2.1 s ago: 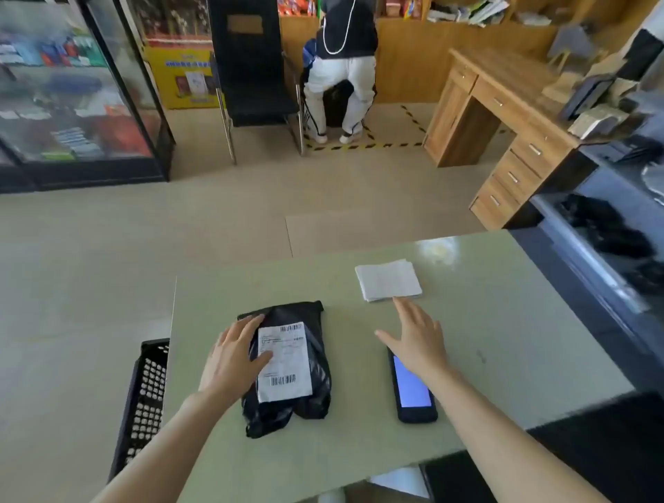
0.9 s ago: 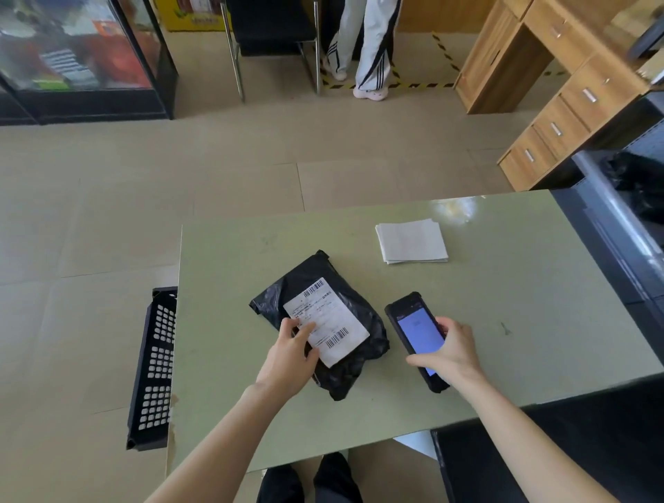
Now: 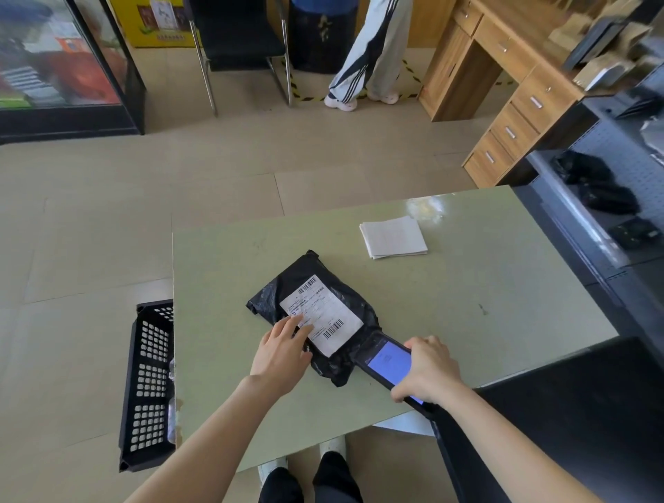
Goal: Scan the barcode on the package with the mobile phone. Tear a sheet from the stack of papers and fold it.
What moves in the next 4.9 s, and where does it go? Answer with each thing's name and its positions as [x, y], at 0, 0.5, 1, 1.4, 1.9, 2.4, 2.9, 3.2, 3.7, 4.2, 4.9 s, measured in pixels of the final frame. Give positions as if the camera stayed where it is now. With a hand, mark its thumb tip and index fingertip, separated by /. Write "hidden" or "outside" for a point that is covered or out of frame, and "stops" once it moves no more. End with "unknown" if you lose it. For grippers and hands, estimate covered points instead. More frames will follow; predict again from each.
black mobile phone: [394, 367] [409, 328] [407, 324] [406, 324] [409, 330] stops
left hand: [310, 346]/[311, 319] [326, 339]/[305, 301] [315, 337]/[310, 292] [308, 336]/[310, 291] [336, 270]/[335, 252] [352, 250]/[353, 239] [363, 244]/[362, 234] [369, 246]/[365, 232] [381, 241]/[375, 220] [408, 262]/[400, 240] [382, 271]/[388, 242]
right hand: [393, 395]/[407, 348] [397, 344]/[422, 323] [395, 336]/[421, 324] [390, 332]/[421, 322] [389, 259]/[399, 252] [375, 250]/[381, 247] [388, 244]/[387, 249] [394, 240]/[393, 247] [410, 228]/[411, 229] [454, 228]/[462, 238] [467, 227]/[476, 225]

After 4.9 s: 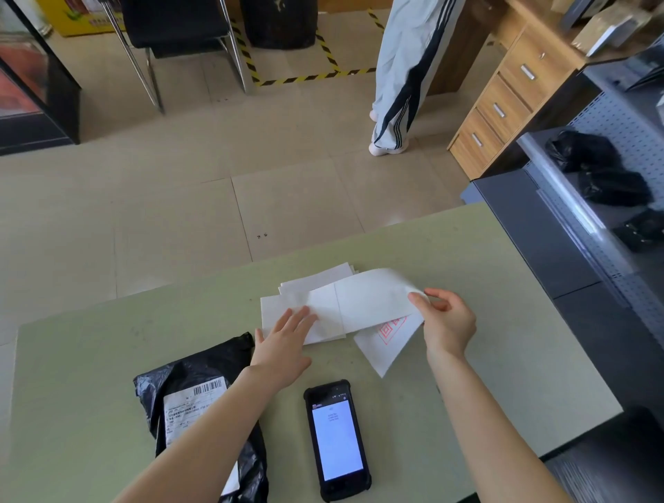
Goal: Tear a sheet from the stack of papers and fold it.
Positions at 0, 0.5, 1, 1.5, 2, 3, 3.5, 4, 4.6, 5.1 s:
white label with red stamp: [379, 298] [375, 308] [342, 302] [282, 300] [221, 332] [208, 406] [251, 338] [259, 333] [232, 337] [198, 322]
white label with red stamp: [386, 340] [377, 352] [377, 352] [325, 318] [291, 336] [285, 354] [326, 305] [338, 303] stops
left hand: [303, 355]/[313, 310] [301, 352]/[314, 311] [289, 307]/[293, 296] [245, 286]/[255, 276] [232, 319]/[215, 290] [175, 384]/[182, 358] [212, 317]/[235, 314] [232, 317]/[234, 313] [201, 321]/[203, 317] [162, 346]/[154, 344]
right hand: [411, 294]/[425, 291] [407, 342]/[412, 304] [381, 310]/[363, 308] [272, 348]/[274, 360] [251, 386]/[261, 401] [317, 340]/[318, 332] [357, 297]/[365, 278] [304, 316]/[305, 285] [305, 314]/[304, 282] [224, 332]/[231, 315]

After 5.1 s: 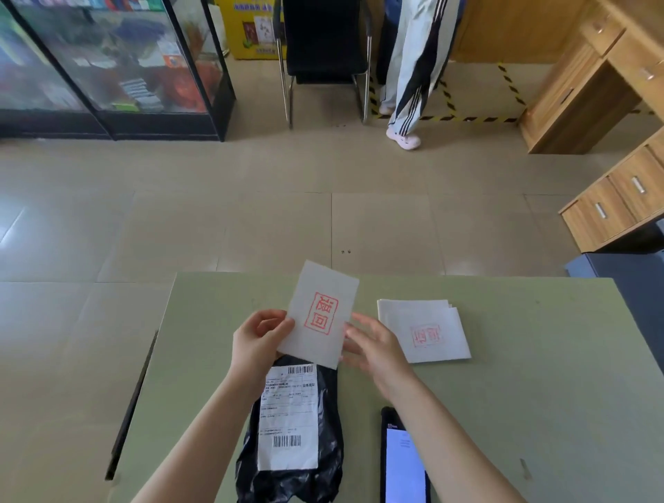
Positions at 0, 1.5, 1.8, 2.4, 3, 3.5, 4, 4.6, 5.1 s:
white label with red stamp: [322, 313] [211, 495] [239, 447] [245, 467] [221, 479] [221, 470] [223, 464] [249, 438] [245, 457]
white label backing paper: hidden hidden hidden hidden hidden hidden hidden [218, 390] [225, 417]
left hand: [290, 324]/[286, 320] [208, 457]/[219, 453] [225, 443]/[229, 440] [223, 456]/[231, 447] [222, 447]/[223, 460] [215, 455]/[222, 457] [222, 444]/[224, 453] [224, 433]/[227, 446] [231, 459]/[216, 408]
right hand: [342, 329]/[347, 316] [208, 455]/[219, 452] [240, 434]/[236, 433] [224, 457]/[228, 447] [214, 477]/[216, 465] [226, 468]/[220, 462] [230, 461]/[224, 455] [278, 428]/[274, 432] [277, 428]/[267, 447]

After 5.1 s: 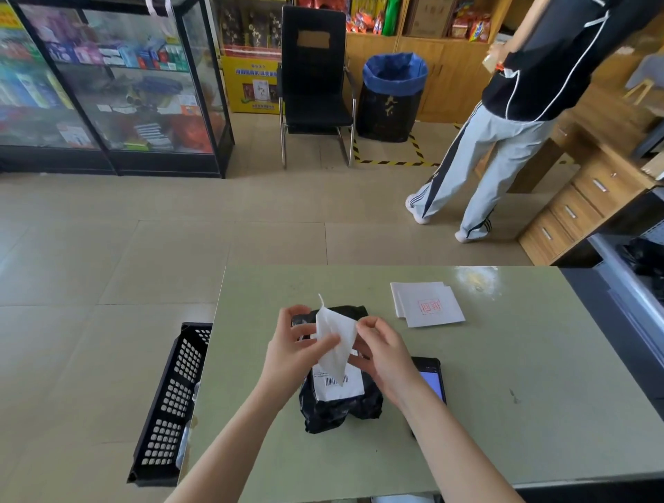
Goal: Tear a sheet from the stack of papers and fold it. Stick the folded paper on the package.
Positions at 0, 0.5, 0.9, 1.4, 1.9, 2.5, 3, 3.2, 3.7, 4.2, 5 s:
black plastic mailer package: [339, 382] [339, 382] [339, 382] [339, 382] [336, 367] [332, 343] [340, 349] [347, 357] [360, 364] stops
white label with red stamp: [338, 340] [362, 339] [381, 319] [380, 321] [384, 330] [417, 337] [428, 336] [442, 344] [424, 345] [367, 331] [353, 352]
white label backing paper: [323, 316] [296, 339] [260, 342] [243, 372] stops
left hand: [335, 335]/[313, 315] [280, 344]/[290, 323] [244, 344]/[244, 331] [288, 374]/[274, 340] [314, 368]/[300, 347] [318, 356]/[312, 311] [366, 391]/[359, 345] [334, 365]/[337, 338] [359, 365]/[347, 343] [362, 348]/[365, 337] [332, 376]/[336, 355]
right hand: [356, 323]/[353, 333] [395, 320]/[392, 323] [413, 306]/[405, 308] [410, 307]/[404, 309] [413, 318]/[405, 317] [445, 324]/[439, 325] [464, 324]/[458, 326] [470, 333]/[463, 335] [444, 332]/[440, 338] [350, 375]/[346, 349] [372, 321]/[370, 320]

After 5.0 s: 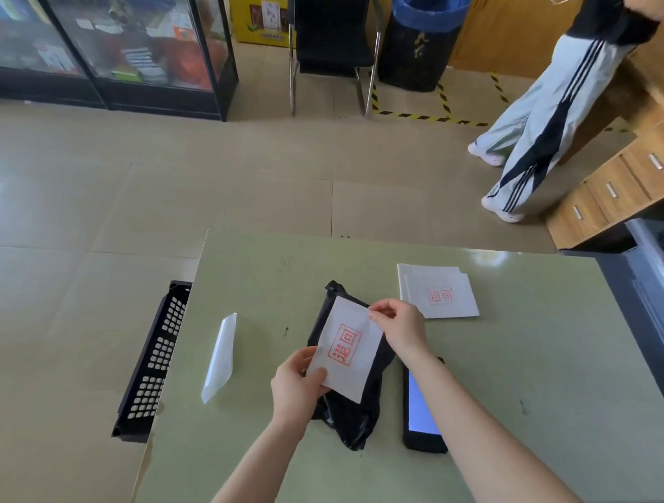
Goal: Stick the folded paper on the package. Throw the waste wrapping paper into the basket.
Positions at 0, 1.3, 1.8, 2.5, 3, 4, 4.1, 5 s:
white label backing paper: [220, 358] [220, 358] [220, 358] [205, 365] [238, 390] [74, 407] [100, 384] [145, 336]
left hand: [318, 376]/[324, 353] [346, 355]/[341, 317] [326, 370]/[320, 334] [219, 389]/[219, 381] [213, 412]/[220, 383] [57, 396]/[48, 387] [44, 394]/[43, 388] [61, 393]/[64, 383]
right hand: [371, 314]/[369, 313] [350, 347]/[356, 314] [346, 393]/[347, 354] [312, 405]/[307, 382] [225, 410]/[230, 378] [105, 390]/[97, 385] [125, 375]/[118, 368] [129, 359]/[129, 358]

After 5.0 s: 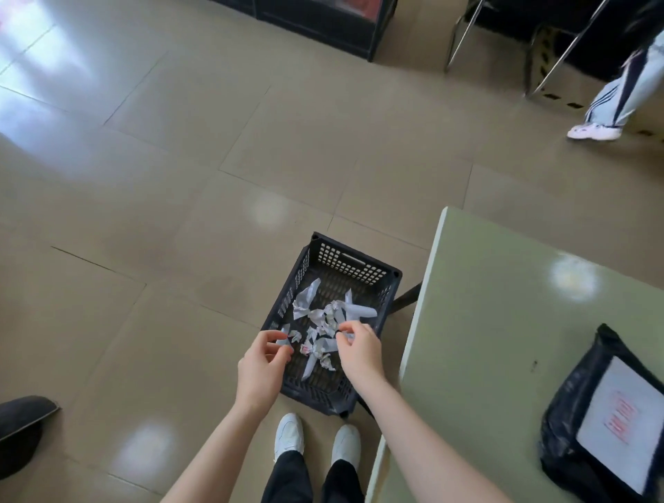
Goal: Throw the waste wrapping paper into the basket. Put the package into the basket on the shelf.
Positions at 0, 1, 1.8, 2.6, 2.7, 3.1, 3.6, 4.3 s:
black plastic mailer package: [614, 427] [603, 429] [554, 406] outside outside outside hidden hidden
white label with red stamp: [622, 420] [621, 418] [573, 399] outside outside outside hidden hidden
left hand: [286, 350]/[290, 340] [635, 501]/[579, 429] [564, 432]/[552, 369] outside outside unknown
right hand: [341, 331]/[337, 328] [662, 428]/outside [632, 440]/[643, 406] outside outside unknown

